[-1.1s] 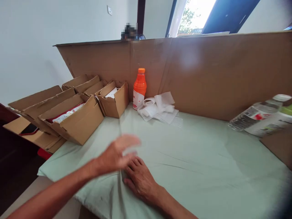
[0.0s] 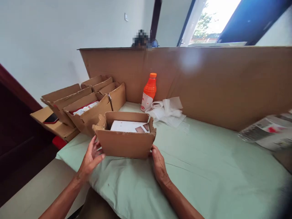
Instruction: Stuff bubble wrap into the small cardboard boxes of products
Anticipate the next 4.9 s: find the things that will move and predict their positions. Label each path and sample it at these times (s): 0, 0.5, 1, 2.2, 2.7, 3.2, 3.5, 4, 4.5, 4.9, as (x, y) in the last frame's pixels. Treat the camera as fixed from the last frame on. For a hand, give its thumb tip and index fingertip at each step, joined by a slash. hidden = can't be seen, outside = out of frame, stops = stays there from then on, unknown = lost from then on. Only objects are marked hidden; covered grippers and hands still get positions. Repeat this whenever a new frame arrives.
cardboard box with white carton: (125, 136) (177, 148) (169, 142) (155, 135) (161, 141) (173, 149) (164, 142) (160, 136) (165, 135) (165, 135)
small bubble wrap sheet: hidden hidden hidden (213, 144) (213, 144) (213, 144) (213, 144) (208, 155) (209, 190) (194, 211)
left hand: (103, 152)/(95, 136) (147, 158)/(143, 139) (141, 150)/(137, 135) (139, 144)/(135, 133) (140, 146)/(137, 146) (140, 150)/(140, 149) (139, 149)/(139, 145) (141, 147)/(138, 145) (140, 173)/(140, 155) outside/(174, 202)

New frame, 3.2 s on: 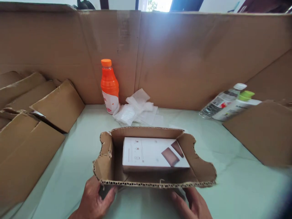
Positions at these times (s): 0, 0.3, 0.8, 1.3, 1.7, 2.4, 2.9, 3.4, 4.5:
cardboard box with white carton: (153, 158) (141, 152) (136, 150) (140, 161) stops
small bubble wrap sheet: (194, 131) (194, 131) (184, 155) (192, 201) outside outside outside outside outside
left hand: (112, 183)/(112, 180) (111, 178)/(111, 170) (112, 177)/(109, 173) outside/(107, 211) outside outside outside outside outside
right hand: (169, 188)/(167, 177) (173, 182)/(171, 165) (184, 177)/(179, 169) outside outside outside outside outside outside

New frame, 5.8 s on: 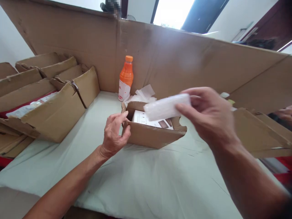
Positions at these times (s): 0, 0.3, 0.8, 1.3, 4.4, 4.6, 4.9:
small bubble wrap sheet: (167, 107) (133, 110) (127, 109) (130, 116) hidden hidden hidden
left hand: (127, 125)/(131, 112) (127, 125)/(129, 112) (127, 126)/(129, 112) (122, 130)/(116, 114) outside outside outside
right hand: (174, 106)/(177, 97) (137, 106)/(137, 103) (128, 109)/(130, 106) (129, 111)/(132, 113) unknown

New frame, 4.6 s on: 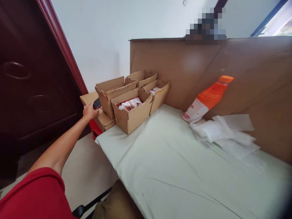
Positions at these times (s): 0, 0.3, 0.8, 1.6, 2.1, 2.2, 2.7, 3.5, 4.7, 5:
smartphone in red case: (97, 104) (98, 102) (92, 126) (158, 165) (160, 168) (161, 168) (159, 168) (158, 169) hidden hidden
left hand: (98, 110)/(95, 104) (101, 107)/(96, 102) (91, 134)/(84, 127) (141, 155)/(143, 154) (150, 158)/(148, 158) (151, 159)/(149, 158) (150, 160)/(148, 158) (151, 162)/(147, 158) unknown

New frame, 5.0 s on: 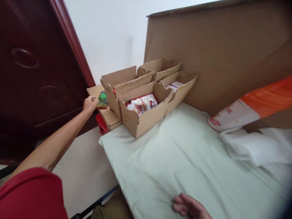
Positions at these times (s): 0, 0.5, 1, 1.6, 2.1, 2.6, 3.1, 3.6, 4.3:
cardboard box with snack bags: (146, 109) (146, 109) (146, 109) (183, 160) outside outside outside outside outside

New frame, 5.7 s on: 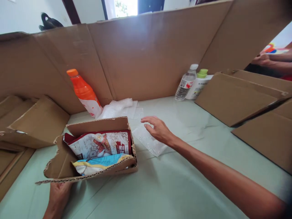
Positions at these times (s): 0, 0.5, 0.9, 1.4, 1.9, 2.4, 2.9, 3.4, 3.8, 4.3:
cardboard box with snack bags: (96, 152) (109, 156) (104, 154) (96, 150) (96, 150) (96, 140) (96, 129) stops
folded bubble wrap sheet: (151, 138) (151, 138) (151, 138) (151, 138) (151, 138) (151, 138) (151, 138) (151, 138) (154, 121) (159, 125)
long bubble wrap strip: hidden (120, 105) (149, 119) (162, 175) (164, 174) (168, 200) (168, 200) outside (181, 208) (169, 191)
right hand: (146, 125)/(139, 123) (127, 103)/(124, 101) (157, 110)/(158, 115) (183, 171)/(178, 175) (195, 198)/(185, 183) (132, 160)/(125, 142) (180, 191)/(171, 177) (186, 168)/(178, 155) (165, 124)/(161, 118) outside/(188, 212)

